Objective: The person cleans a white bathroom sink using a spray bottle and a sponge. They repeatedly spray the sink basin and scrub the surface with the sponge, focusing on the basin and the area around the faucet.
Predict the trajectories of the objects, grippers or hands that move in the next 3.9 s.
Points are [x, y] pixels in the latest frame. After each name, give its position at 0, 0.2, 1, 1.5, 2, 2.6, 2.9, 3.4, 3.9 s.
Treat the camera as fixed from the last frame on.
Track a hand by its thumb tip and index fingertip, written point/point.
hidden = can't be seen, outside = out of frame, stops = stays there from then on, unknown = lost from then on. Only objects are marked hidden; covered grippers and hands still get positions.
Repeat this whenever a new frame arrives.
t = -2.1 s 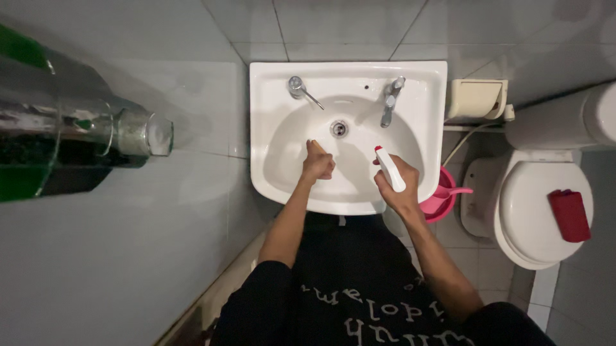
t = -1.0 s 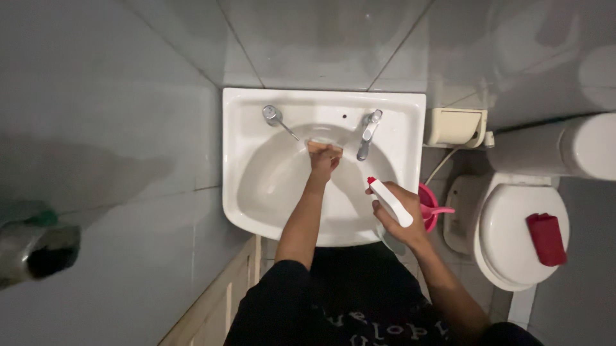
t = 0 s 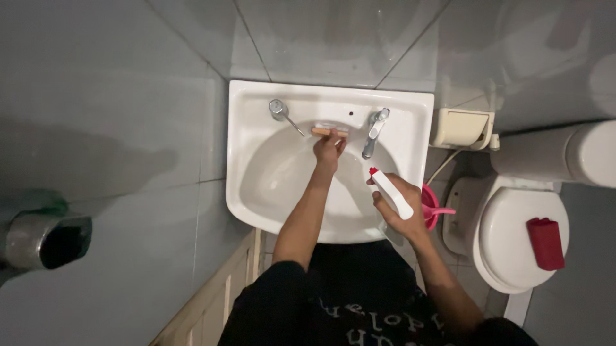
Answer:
wooden scrub brush: [330, 131] [333, 123] [332, 130] [347, 124] [331, 128] [325, 124] [338, 125] [328, 124] [292, 137]
left hand: [335, 127]/[336, 129] [337, 122]/[339, 121] [335, 126]/[342, 130] [354, 132]/[347, 132] [340, 129]/[332, 127] [321, 120]/[324, 121] [337, 120]/[338, 122] [337, 131]/[335, 126] [306, 133]/[295, 137]

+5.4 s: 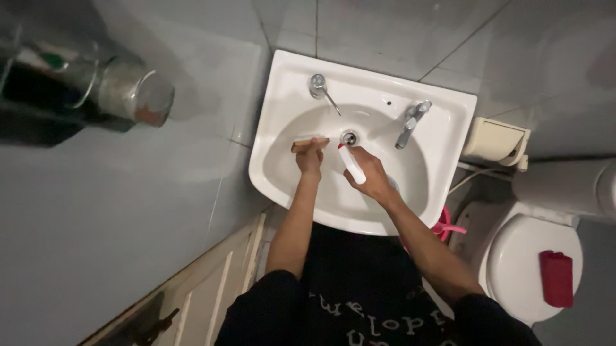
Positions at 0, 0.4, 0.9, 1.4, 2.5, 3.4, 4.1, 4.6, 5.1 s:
spray bottle with white head and red nozzle: [353, 166] [353, 167] [361, 171] [364, 175] [389, 177] [390, 174] [391, 174] stops
wooden scrub brush: [310, 144] [310, 151] [311, 153] [315, 152] [329, 117] [348, 114] [346, 116] [316, 125] [333, 122]
left hand: [316, 138]/[314, 141] [315, 145]/[314, 149] [317, 146]/[317, 150] [321, 147]/[319, 151] [335, 112]/[335, 116] [351, 110]/[353, 113] [348, 110]/[351, 115] [318, 114]/[318, 119] [337, 111]/[338, 115]
right hand: [345, 172]/[345, 145] [346, 171]/[346, 155] [354, 172]/[355, 154] [357, 176]/[357, 158] [377, 172]/[376, 157] [379, 170]/[378, 156] [380, 169]/[380, 154] stops

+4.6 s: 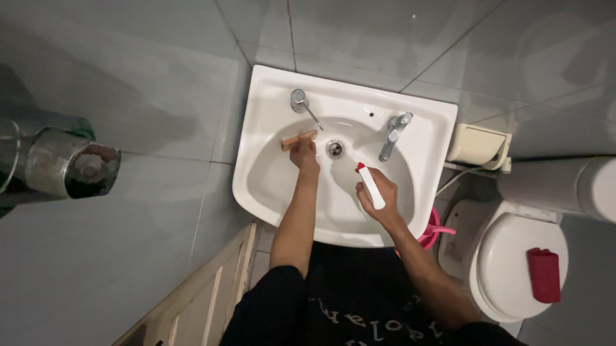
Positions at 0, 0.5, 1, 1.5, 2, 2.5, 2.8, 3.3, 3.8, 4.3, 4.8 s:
wooden scrub brush: [299, 139] [316, 135] [318, 137] [304, 145] [319, 136] [306, 136] [304, 133] [313, 130] [305, 130] [291, 129] [312, 126]
left hand: [300, 129]/[301, 133] [319, 125]/[320, 129] [319, 124]/[323, 130] [308, 132]/[301, 148] [320, 125]/[327, 131] [309, 126]/[307, 130] [309, 126]/[311, 128] [320, 127]/[316, 131] [317, 128]/[304, 127] [306, 130]/[288, 132] [325, 129]/[306, 130]
right hand: [360, 183]/[359, 169] [360, 183]/[358, 168] [363, 184]/[362, 169] [363, 184]/[361, 169] [363, 188]/[360, 171] [356, 192]/[356, 176] stops

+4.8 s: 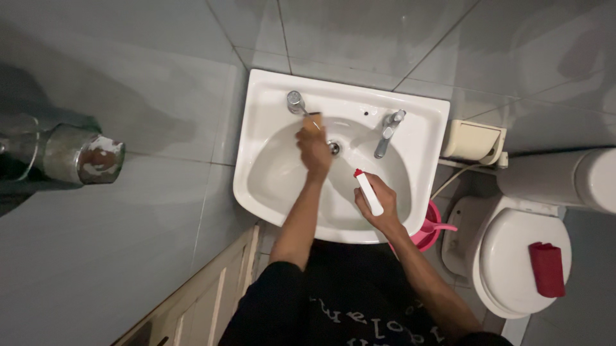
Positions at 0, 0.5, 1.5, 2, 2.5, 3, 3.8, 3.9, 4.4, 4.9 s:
spray bottle with white head and red nozzle: [370, 194] [372, 193] [379, 192] [379, 193] [379, 192] [373, 195] [352, 197] [353, 196] [354, 200] [364, 195]
wooden scrub brush: [313, 125] [341, 124] [337, 120] [362, 132] [332, 120] [313, 125] [329, 156] [336, 162] [352, 170] [376, 172]
left hand: [326, 127]/[307, 129] [349, 131]/[331, 128] [347, 127]/[329, 125] [367, 141]/[352, 130] [344, 127]/[324, 123] [324, 129]/[305, 130] [330, 160]/[323, 154] [333, 164]/[325, 157] [338, 173]/[345, 166] [347, 211]/[328, 170]
right hand: [358, 190]/[358, 175] [358, 188]/[360, 173] [365, 187]/[368, 172] [366, 189]/[369, 174] [366, 187]/[369, 172] [361, 190]/[363, 175] [336, 203]/[334, 176] [338, 204]/[347, 164] [334, 207]/[355, 166] [344, 198]/[374, 168]

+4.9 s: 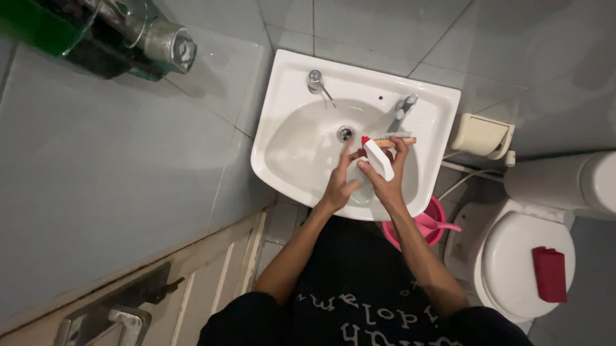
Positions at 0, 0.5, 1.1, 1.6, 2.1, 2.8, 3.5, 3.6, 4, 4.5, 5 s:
spray bottle with white head and red nozzle: [378, 163] [362, 164] [331, 161] [334, 156] [326, 144] [319, 168] [327, 169] [327, 170] [323, 170] [312, 177] [280, 184]
wooden scrub brush: [393, 141] [376, 139] [384, 143] [381, 144] [379, 147] [368, 161] [365, 166] [364, 167] [359, 167] [341, 166] [330, 143]
left hand: [361, 178]/[346, 137] [369, 177]/[345, 142] [344, 151]/[325, 146] [343, 147]/[331, 145] [336, 139]/[322, 129] [324, 169]/[313, 166] [328, 174]/[320, 170] [328, 173]/[319, 170] [324, 175]/[314, 170] [317, 183]/[306, 171] [286, 182]/[276, 169]
right hand: [360, 164]/[390, 138] [345, 182]/[377, 135] [361, 165]/[386, 135] [361, 163]/[382, 138] [360, 165]/[380, 141] [358, 170]/[364, 154] [359, 172]/[373, 140] [359, 173]/[374, 140] [354, 175]/[370, 145] [342, 165]/[341, 162] [330, 140]/[329, 143]

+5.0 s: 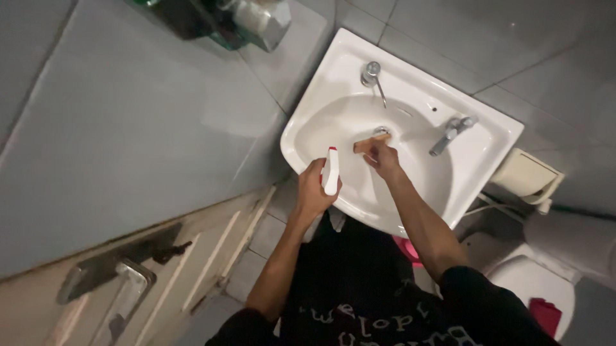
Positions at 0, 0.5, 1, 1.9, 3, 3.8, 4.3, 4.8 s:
spray bottle with white head and red nozzle: [330, 176] [322, 170] [318, 167] stops
wooden scrub brush: [372, 142] [374, 120] [342, 127] [349, 111] [342, 117] [355, 107] [355, 106] [329, 119]
left hand: [337, 175]/[329, 160] [332, 168]/[322, 152] [329, 166]/[318, 150] stops
right hand: [373, 139]/[370, 141] [375, 115]/[374, 120] [344, 122]/[343, 125] [352, 109]/[350, 114] [343, 116]/[345, 117] [356, 105]/[361, 106] [349, 104]/[357, 98] [324, 127]/[331, 113]

